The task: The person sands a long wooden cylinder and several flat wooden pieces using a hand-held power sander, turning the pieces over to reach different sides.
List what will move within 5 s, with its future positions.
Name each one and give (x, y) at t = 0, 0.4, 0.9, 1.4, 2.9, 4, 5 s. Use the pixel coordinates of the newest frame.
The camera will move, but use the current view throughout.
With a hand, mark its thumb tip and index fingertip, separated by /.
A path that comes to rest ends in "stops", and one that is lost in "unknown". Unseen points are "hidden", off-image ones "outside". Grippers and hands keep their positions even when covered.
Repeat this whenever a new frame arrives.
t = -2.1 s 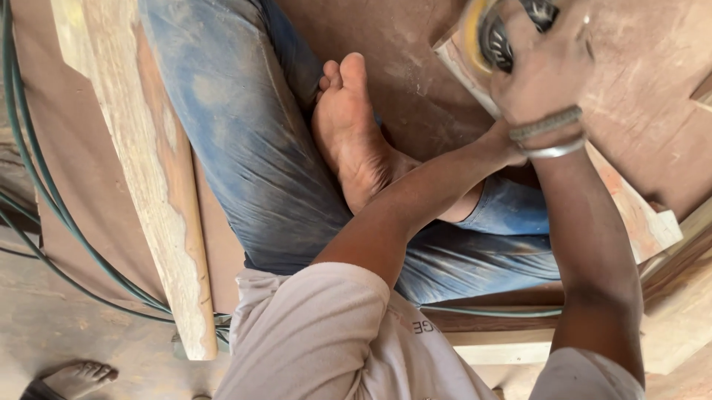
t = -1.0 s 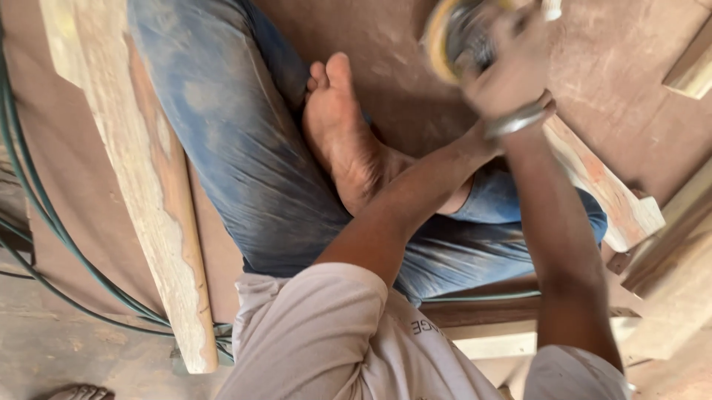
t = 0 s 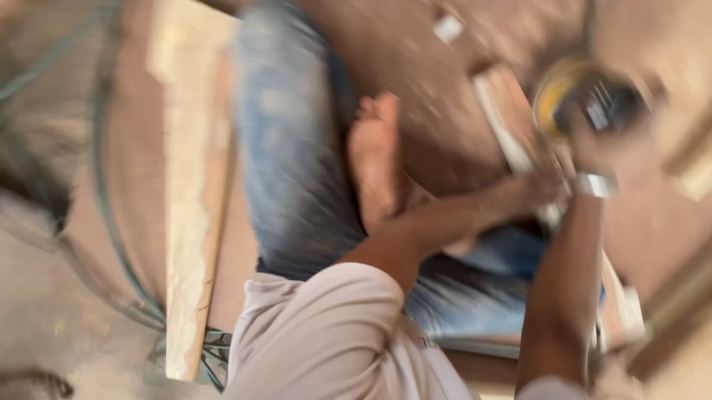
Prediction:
orbital power sander: (584, 102) (572, 100) (559, 97) (547, 94) (654, 147) (642, 147) (651, 111)
long rounded wooden leg: (545, 189) (550, 241) (550, 241) (550, 241) (672, 208) (684, 242) (667, 199)
left hand: (548, 200)/(563, 188) (480, 163)/(484, 149) (403, 158)/(400, 148) (426, 169)/(419, 166) (556, 157)/(555, 126) (467, 96)/(483, 63) (536, 58)/(548, 76)
right hand: (562, 106)/(611, 82) (480, 110)/(514, 94) unknown

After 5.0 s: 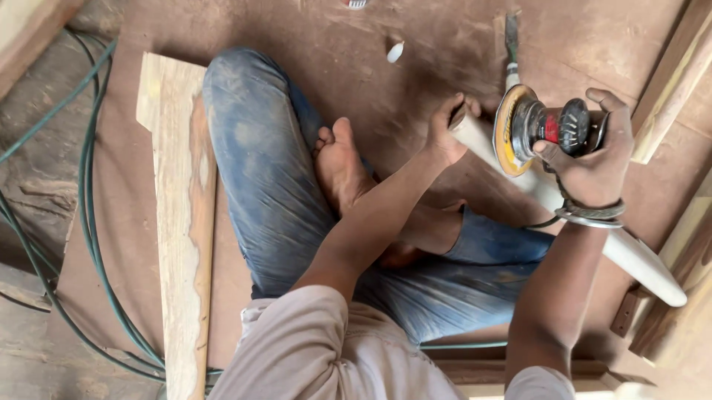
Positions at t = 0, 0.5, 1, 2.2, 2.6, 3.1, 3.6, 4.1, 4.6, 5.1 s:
orbital power sander: (545, 128) (517, 107) (473, 114) (448, 110) (465, 106) (466, 99) (469, 128) (468, 130) (482, 114) (480, 141)
long rounded wooden leg: (556, 202) (567, 191) (549, 198) (537, 196) (540, 197) (537, 191) (532, 205) (532, 213) (544, 204) (590, 244)
left hand: (457, 93)/(470, 107) (451, 105)/(467, 110) (472, 111)/(476, 103) (465, 116)/(471, 114) (455, 118)/(467, 113) (443, 128)/(449, 125) (444, 141)/(451, 136) (440, 148)/(444, 137) (433, 126)/(448, 121) (435, 131)/(455, 129)
right hand: (534, 147)/(587, 101) (519, 124)/(540, 66) (482, 130)/(488, 84) (457, 129)/(460, 83) (467, 122)/(473, 78) (470, 115)/(453, 77) (471, 141)/(457, 102) (476, 137)/(455, 105) (487, 131)/(495, 83) (489, 162)/(493, 124)

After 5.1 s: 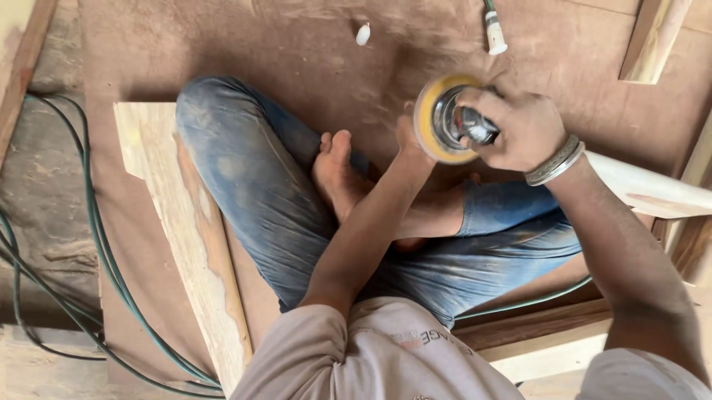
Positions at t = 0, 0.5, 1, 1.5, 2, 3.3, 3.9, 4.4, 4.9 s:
orbital power sander: (456, 119) (449, 118) (458, 107) (494, 106) (497, 100) (580, 170) (588, 177) (534, 121) (573, 45)
long rounded wooden leg: (606, 178) (607, 175) (597, 160) (618, 177) (551, 148) (523, 146) (542, 129) (581, 180) (568, 145)
left hand: (416, 103)/(435, 95) (405, 102)/(424, 94) (399, 103)/(416, 96) (402, 106)/(419, 103) (398, 101)/(411, 104) (451, 91)/(455, 120) (450, 111)/(472, 88) (527, 142)/(514, 96) (529, 141)/(520, 105)
right hand: (472, 137)/(465, 99) (463, 137)/(456, 94) (470, 130)/(464, 85) (493, 123)/(499, 75) (498, 114)/(505, 67) (553, 204)/(650, 175) (556, 210)/(679, 181) (529, 154)/(532, 94) (564, 62)/outside

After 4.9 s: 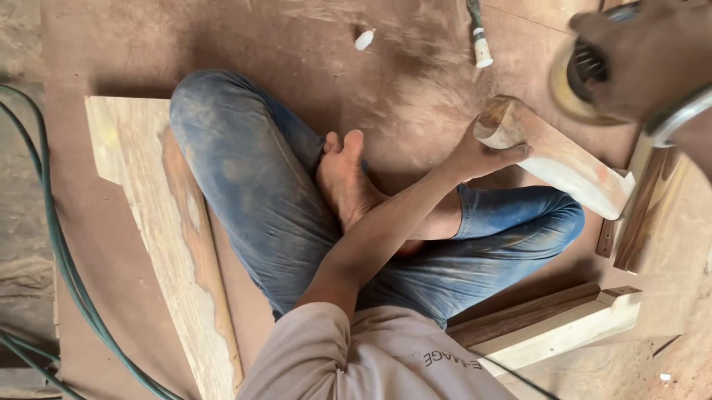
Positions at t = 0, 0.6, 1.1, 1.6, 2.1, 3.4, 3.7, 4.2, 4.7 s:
orbital power sander: (590, 69) (546, 82) (503, 132) (544, 144) (669, 159) (519, 142) (477, 133) (506, 166) (542, 207)
long rounded wooden leg: (556, 159) (552, 162) (567, 192) (549, 206) (553, 182) (574, 165) (599, 166) (574, 135) (565, 148)
left hand: (523, 152)/(515, 119) (525, 158)/(518, 119) (525, 163)/(521, 116) (510, 188)/(530, 120) (502, 193)/(547, 135) (510, 128)/(521, 101) (508, 122)/(512, 104) (506, 120)/(503, 108) (503, 130)/(504, 96)
right hand: (578, 83)/(576, 25) (556, 91)/(550, 38) (519, 155)/(507, 93) (544, 166)/(563, 94) (642, 189)/outside (519, 167)/(486, 95) (474, 183)/(464, 113) (503, 194)/(561, 125) (528, 226)/(613, 198)

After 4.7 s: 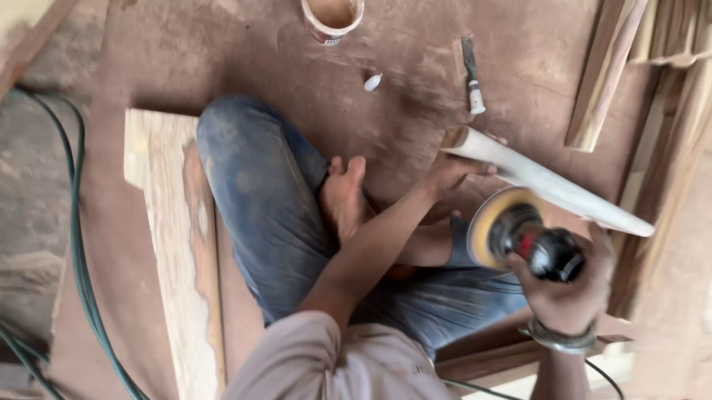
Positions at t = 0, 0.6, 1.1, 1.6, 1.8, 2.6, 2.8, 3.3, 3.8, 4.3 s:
orbital power sander: (523, 239) (515, 266) (587, 233) (573, 217) (573, 217) (582, 203) (586, 203) (597, 205) (594, 199) (557, 187)
long rounded wooden leg: (547, 187) (558, 200) (534, 174) (536, 174) (542, 174) (522, 172) (535, 175) (541, 177) (521, 193) (593, 213)
left hand: (489, 171)/(487, 142) (476, 180)/(480, 147) (471, 171)/(474, 139) (472, 169)/(475, 135) (473, 168)/(474, 134) (449, 149)/(448, 124) (446, 141)/(453, 120) (440, 140)/(429, 115) (428, 167)/(435, 147) (442, 176)/(448, 148)
right hand: (513, 258)/(586, 228) (501, 280)/(578, 258) (568, 260)/(581, 232) (587, 239)/(581, 216) (588, 240)/(583, 219) (578, 204)/(625, 199) (583, 207)/(622, 206) (593, 212)/(641, 213) (593, 199)/(641, 198) (570, 183)/(589, 180)

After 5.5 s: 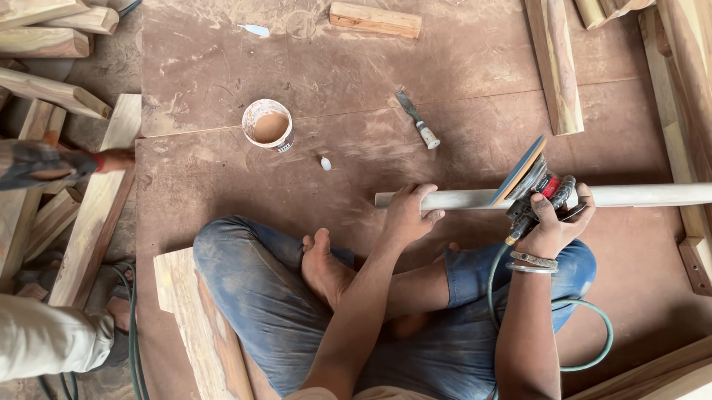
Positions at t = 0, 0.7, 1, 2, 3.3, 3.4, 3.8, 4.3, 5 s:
orbital power sander: (534, 187) (530, 187) (532, 188) (532, 187) (513, 192) (516, 193) (520, 186) (506, 185) (504, 180)
long rounded wooden leg: (584, 197) (575, 197) (587, 195) (556, 203) (549, 216) (545, 216) (464, 213) stops
left hand: (443, 213)/(435, 187) (441, 213)/(435, 190) (442, 212)/(436, 190) (442, 206)/(435, 184) (455, 211)/(447, 185) (454, 209)/(447, 184) (444, 203)/(441, 177) (451, 226)/(451, 172) (464, 224)/(472, 182)
right hand: (537, 196)/(581, 185) (531, 198)/(575, 185) (530, 196)/(576, 185) (527, 195)/(575, 184) (541, 205)/(536, 198) (557, 204)/(539, 192) (566, 200)/(544, 180) (548, 196)/(530, 176) (545, 195)/(525, 177)

